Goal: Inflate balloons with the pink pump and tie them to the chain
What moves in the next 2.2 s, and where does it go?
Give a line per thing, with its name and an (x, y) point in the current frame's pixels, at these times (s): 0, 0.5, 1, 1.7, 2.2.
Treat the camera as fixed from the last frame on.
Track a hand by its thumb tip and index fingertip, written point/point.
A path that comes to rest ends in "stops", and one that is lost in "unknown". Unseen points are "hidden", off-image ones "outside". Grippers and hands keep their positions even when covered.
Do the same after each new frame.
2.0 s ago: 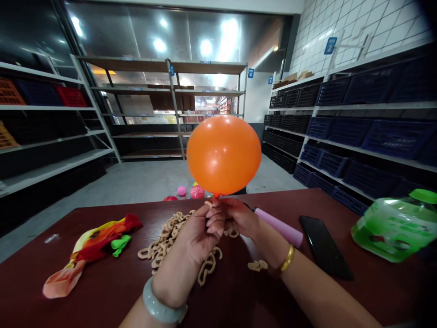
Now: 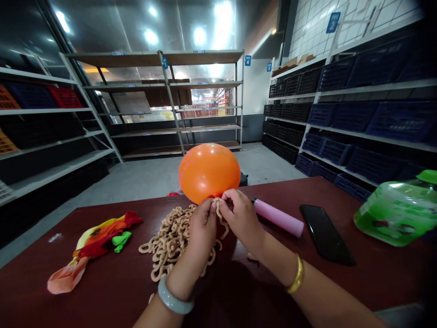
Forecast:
orange printed balloon: (210, 173) (205, 166) (215, 169) (212, 162) (207, 165)
short piece of tan yarn: (222, 220) (219, 212) (215, 217) (218, 223) (217, 228)
right hand: (222, 200)/(222, 203) (220, 201)/(220, 205) (221, 204)/(216, 206) (221, 205)/(215, 203) (216, 214)/(219, 208)

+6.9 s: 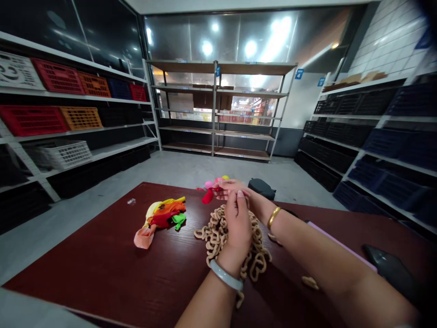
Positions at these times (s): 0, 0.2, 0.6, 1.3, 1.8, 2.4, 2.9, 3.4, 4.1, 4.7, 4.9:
red balloon: (208, 195) (236, 188) (257, 202) hidden hidden (238, 197) (247, 200) (243, 196) stops
pink hand pump: (335, 242) (335, 242) (335, 242) (310, 230) (275, 220) (280, 223) stops
left hand: (240, 192)/(248, 199) (234, 191)/(252, 204) (252, 195)/(264, 200) (244, 195)/(249, 195) (228, 191)/(234, 190) (244, 194)/(247, 194) (259, 200)/(259, 200) (256, 197)/(255, 193) (261, 202)/(259, 200) (261, 200)/(257, 195) (258, 197)/(257, 191)
right hand: (222, 180)/(218, 182) (236, 184)/(235, 185) (258, 202)/(252, 191) (313, 241)/(314, 223) (275, 228)/(275, 212) (280, 231)/(282, 218) (284, 231)/(284, 215) (282, 232)/(283, 218) (284, 232)/(283, 215) stops

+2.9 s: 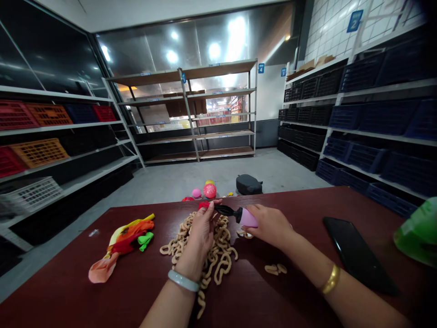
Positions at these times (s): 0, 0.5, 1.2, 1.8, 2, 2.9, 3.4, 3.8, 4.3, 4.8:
red balloon: (204, 206) (198, 203) (204, 205) (201, 202) (200, 203) (193, 207) (170, 202) (191, 200) (181, 198) (156, 199)
pink hand pump: (248, 218) (246, 218) (248, 218) (245, 219) (245, 220) (242, 225) (243, 224) (243, 224) (238, 225) (244, 225)
left hand: (215, 203)/(218, 202) (211, 201)/(212, 197) (218, 204)/(219, 203) (216, 203)/(213, 198) (212, 201)/(213, 194) (206, 202)/(207, 205) (186, 197)/(188, 201) (209, 202)/(212, 204) (201, 199)/(202, 203) (179, 196)/(181, 201)
right hand: (246, 227)/(246, 210) (244, 228)/(245, 214) (245, 229)/(245, 211) (242, 229)/(242, 211) (242, 229)/(242, 211) (239, 233)/(239, 215) (240, 232)/(239, 214) (240, 233)/(239, 213) (234, 237)/(234, 215) (241, 234)/(243, 220)

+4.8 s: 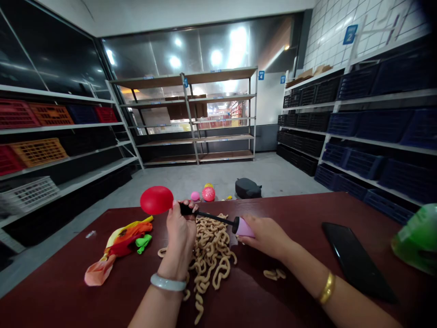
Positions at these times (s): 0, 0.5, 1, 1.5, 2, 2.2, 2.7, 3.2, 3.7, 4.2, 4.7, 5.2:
red balloon: (156, 200) (188, 202) (148, 202) (185, 202) (134, 203) (142, 202) (181, 202) (131, 203) (165, 200) (167, 198) (144, 200) (174, 198)
left hand: (179, 198)/(181, 204) (213, 206)/(213, 211) (173, 198)/(175, 203) (213, 207)/(212, 213) (169, 198)/(172, 203) (171, 199)/(174, 203) (214, 208)/(213, 213) (170, 198)/(172, 202) (200, 204)/(199, 208) (201, 203)/(201, 208) (183, 199)/(184, 204) (208, 205)/(208, 210)

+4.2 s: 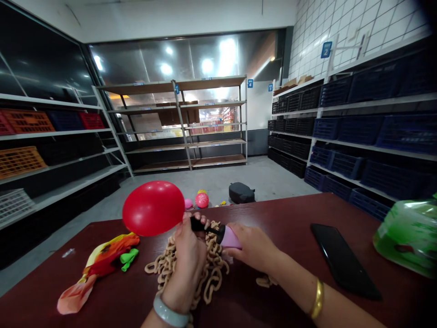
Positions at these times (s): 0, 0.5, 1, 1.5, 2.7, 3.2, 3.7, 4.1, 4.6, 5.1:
red balloon: (154, 209) (129, 212) (161, 208) (131, 214) (118, 218) (154, 213) (99, 223) (142, 214) (132, 211) (101, 218)
pink hand pump: (229, 238) (233, 236) (230, 237) (237, 232) (236, 233) (231, 237) (232, 236) (232, 236) (229, 236) (235, 234)
left hand: (191, 212)/(190, 217) (171, 209)/(172, 213) (198, 213)/(198, 218) (172, 208)/(173, 214) (164, 210)/(166, 214) (203, 217)/(203, 222) (157, 210)/(160, 213) (192, 214)/(192, 219) (186, 210)/(186, 216) (165, 206)/(166, 212)
right hand: (225, 252)/(226, 229) (229, 247)/(231, 226) (225, 250)/(226, 228) (233, 243)/(236, 226) (232, 244)/(235, 226) (226, 249)/(228, 227) (229, 247)/(231, 225) (227, 246)/(231, 224) (223, 248)/(227, 224) (230, 244)/(233, 223)

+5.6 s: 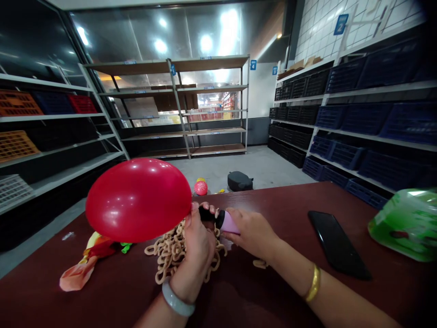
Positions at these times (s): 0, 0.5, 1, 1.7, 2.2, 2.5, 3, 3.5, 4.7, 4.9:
red balloon: (139, 200) (76, 203) (141, 194) (78, 208) (143, 194) (140, 191) (89, 199) (135, 191) (134, 200) (124, 209)
left hand: (200, 203)/(201, 208) (151, 191)/(156, 197) (192, 200)/(194, 204) (148, 193)/(154, 197) (198, 201)/(198, 206) (195, 200)/(196, 204) (154, 193)/(158, 198) (201, 204)/(204, 207) (195, 204)/(197, 209) (197, 206)/(200, 212)

